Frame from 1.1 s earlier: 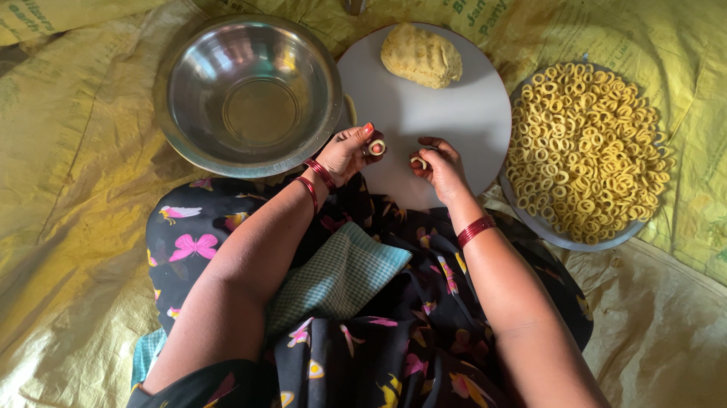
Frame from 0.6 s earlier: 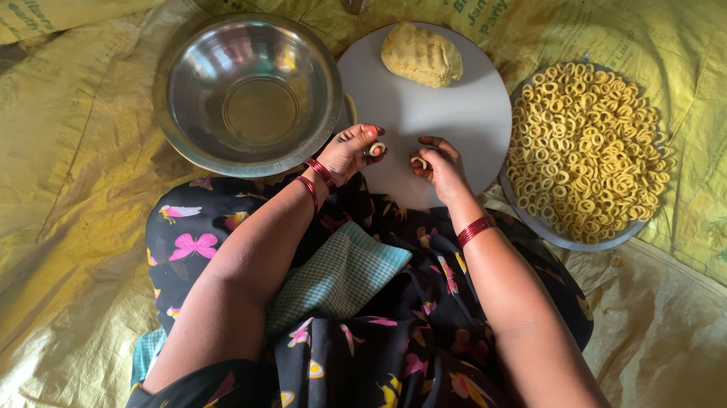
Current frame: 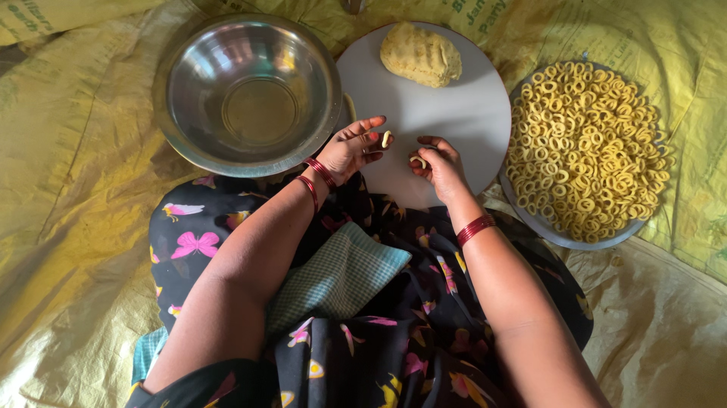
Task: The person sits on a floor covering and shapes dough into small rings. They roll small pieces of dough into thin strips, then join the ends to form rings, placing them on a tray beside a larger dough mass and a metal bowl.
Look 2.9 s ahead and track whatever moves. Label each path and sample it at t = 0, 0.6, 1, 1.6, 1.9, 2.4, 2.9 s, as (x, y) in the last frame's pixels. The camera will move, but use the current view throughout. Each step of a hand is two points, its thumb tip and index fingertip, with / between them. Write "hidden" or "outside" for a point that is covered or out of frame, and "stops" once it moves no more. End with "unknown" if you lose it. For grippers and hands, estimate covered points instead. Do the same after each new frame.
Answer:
small dough ring: (387, 139) (379, 115) (258, 119) (265, 130) (268, 135) stops
small dough ring: (419, 162) (419, 162) (418, 161) (417, 159) (415, 156) (431, 138) (422, 131)
thin dough strip: hidden hidden (360, 140) (360, 140) (360, 140) (356, 138) (384, 142)
left hand: (374, 135)/(382, 121) (359, 113)/(370, 93) (251, 113)/(250, 91) (267, 133)/(268, 119) (264, 106)/(260, 98) (364, 165)/(365, 150) (374, 166)/(380, 147)
right hand: (423, 149)/(419, 141) (422, 149)/(419, 140) (424, 148)/(422, 139) (422, 147)/(419, 138) (423, 147)/(420, 135) (443, 140)/(445, 128) (427, 151)/(422, 139)

